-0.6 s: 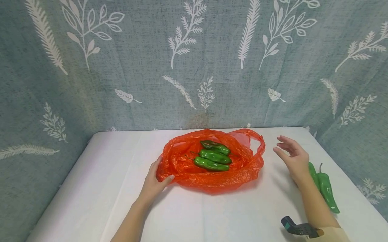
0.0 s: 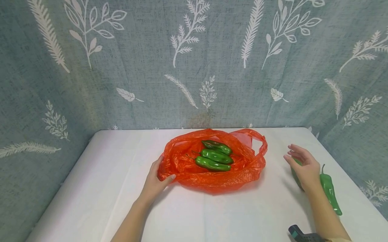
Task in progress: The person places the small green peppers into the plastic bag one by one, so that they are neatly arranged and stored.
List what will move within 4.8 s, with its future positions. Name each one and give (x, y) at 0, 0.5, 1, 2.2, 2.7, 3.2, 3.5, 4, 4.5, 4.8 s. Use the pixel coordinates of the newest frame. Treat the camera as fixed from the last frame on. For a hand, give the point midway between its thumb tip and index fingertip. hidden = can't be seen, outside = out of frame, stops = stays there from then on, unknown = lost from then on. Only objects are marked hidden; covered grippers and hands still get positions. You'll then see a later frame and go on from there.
small green pepper: (296, 176) (296, 176) (296, 176) (293, 167) (291, 166) (290, 164) (291, 163) (288, 162) (287, 160) (290, 158)
right hand: (281, 150) (289, 157) (294, 158) (288, 166) (287, 166) (286, 164) (286, 163) (282, 161) (282, 159) (285, 157)

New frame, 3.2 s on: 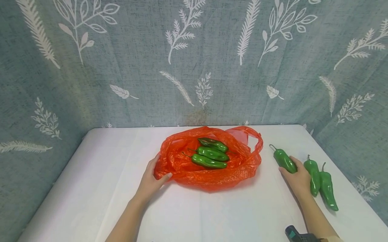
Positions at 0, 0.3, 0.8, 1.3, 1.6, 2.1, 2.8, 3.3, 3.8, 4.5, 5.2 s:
small green pepper: (285, 161) (287, 160) (283, 159) (283, 157) (285, 155) (289, 152) (288, 149) (282, 149) (270, 151) (257, 151) (249, 149)
right hand: (281, 161) (281, 159) (277, 158) (277, 156) (280, 154) (283, 150) (283, 148) (277, 148) (264, 151) (251, 151) (242, 149)

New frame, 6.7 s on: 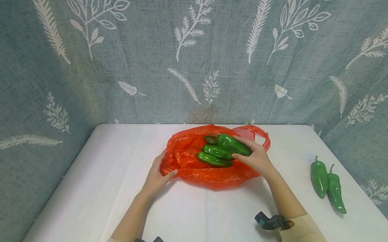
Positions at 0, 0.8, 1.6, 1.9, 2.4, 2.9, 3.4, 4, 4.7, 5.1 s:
small green pepper: (234, 145) (219, 147) (203, 146) stops
right hand: (227, 146) (212, 147) (196, 146) (196, 148) (199, 146) (204, 142) (214, 138) (227, 132) (243, 131) (253, 130)

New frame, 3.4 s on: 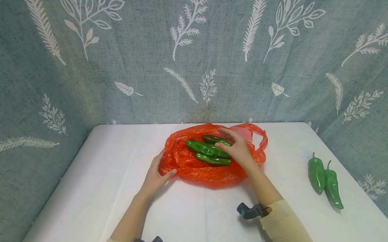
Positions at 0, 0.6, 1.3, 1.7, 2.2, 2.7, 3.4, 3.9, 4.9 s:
right hand: (212, 136) (225, 131) (240, 129) (250, 128) (266, 128) (282, 131) (304, 135) (319, 144) (317, 153)

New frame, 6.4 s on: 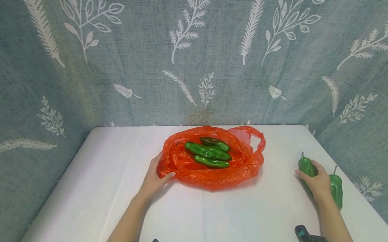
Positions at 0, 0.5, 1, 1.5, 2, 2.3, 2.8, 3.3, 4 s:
plump green pepper: (309, 170) (307, 169) (307, 170) (307, 169) (306, 168) (306, 166) (307, 163) (306, 159) (308, 157)
right hand: (300, 164) (299, 166) (300, 166) (300, 166) (299, 165) (298, 163) (299, 160) (298, 156) (299, 152)

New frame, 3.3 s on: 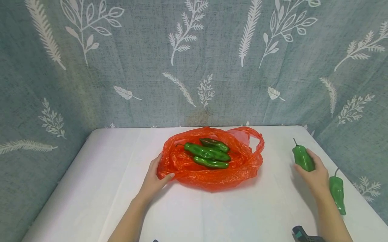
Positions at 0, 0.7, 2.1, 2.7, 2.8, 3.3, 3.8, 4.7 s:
plump green pepper: (304, 159) (306, 157) (296, 152) (284, 150) (281, 150) (267, 149) (255, 147) (238, 146)
right hand: (296, 156) (298, 152) (286, 148) (274, 148) (271, 148) (256, 147) (244, 146) (228, 146)

